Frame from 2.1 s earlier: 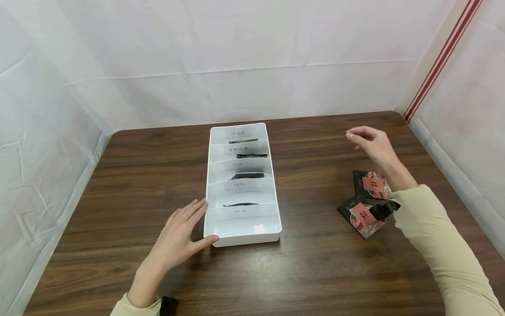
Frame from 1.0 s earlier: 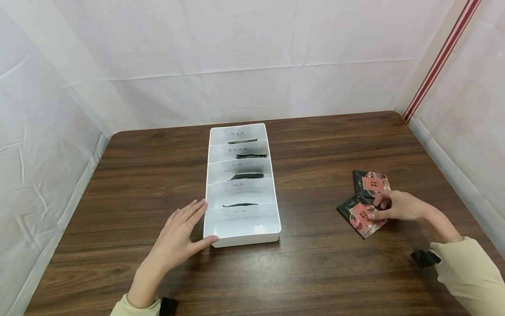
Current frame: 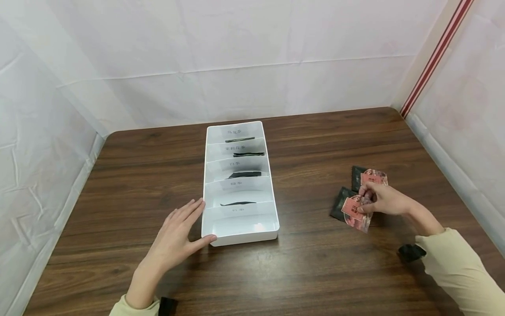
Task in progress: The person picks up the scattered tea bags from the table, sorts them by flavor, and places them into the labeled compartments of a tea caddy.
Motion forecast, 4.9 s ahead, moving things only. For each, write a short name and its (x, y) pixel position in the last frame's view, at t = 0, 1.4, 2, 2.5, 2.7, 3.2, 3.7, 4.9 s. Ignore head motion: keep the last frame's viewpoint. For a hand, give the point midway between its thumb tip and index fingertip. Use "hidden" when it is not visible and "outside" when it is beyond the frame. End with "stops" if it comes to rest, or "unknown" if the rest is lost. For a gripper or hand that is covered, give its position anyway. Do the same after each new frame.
red and black tea bag packet: (352, 210) (316, 189) (317, 189) (317, 189) (317, 189) (316, 190) (314, 179) (299, 165)
right hand: (349, 200) (301, 167) (327, 171) (327, 178) (325, 179) (324, 178) (320, 166) (310, 157)

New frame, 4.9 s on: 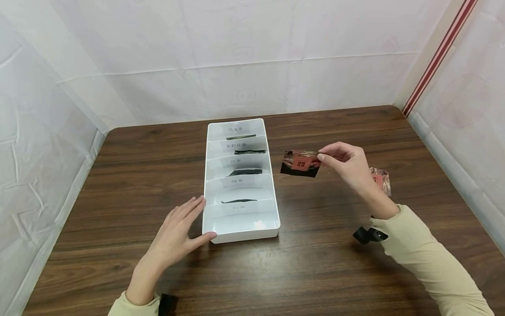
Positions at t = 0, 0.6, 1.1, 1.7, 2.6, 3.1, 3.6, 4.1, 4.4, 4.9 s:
red and black tea bag packet: (301, 163) (275, 178) (254, 200) (244, 224) stops
right hand: (312, 155) (290, 168) (267, 190) (254, 215) (253, 226) (253, 226) (284, 187) (351, 155) (370, 166) (374, 184)

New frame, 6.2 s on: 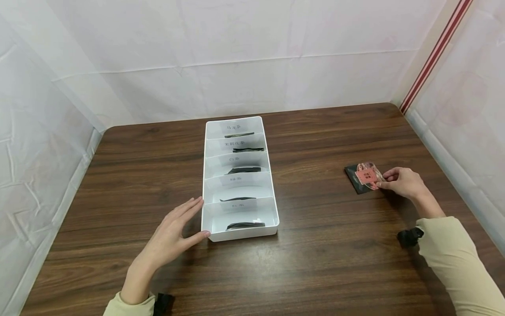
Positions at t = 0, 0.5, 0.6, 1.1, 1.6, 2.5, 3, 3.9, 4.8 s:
red and black tea bag packet: (365, 177) (364, 181) (364, 181) (363, 176) (355, 161) (316, 167) (289, 177) (242, 216) (240, 222)
right hand: (370, 179) (370, 179) (369, 179) (368, 169) (366, 156) (327, 162) (303, 172) (256, 208) (252, 218)

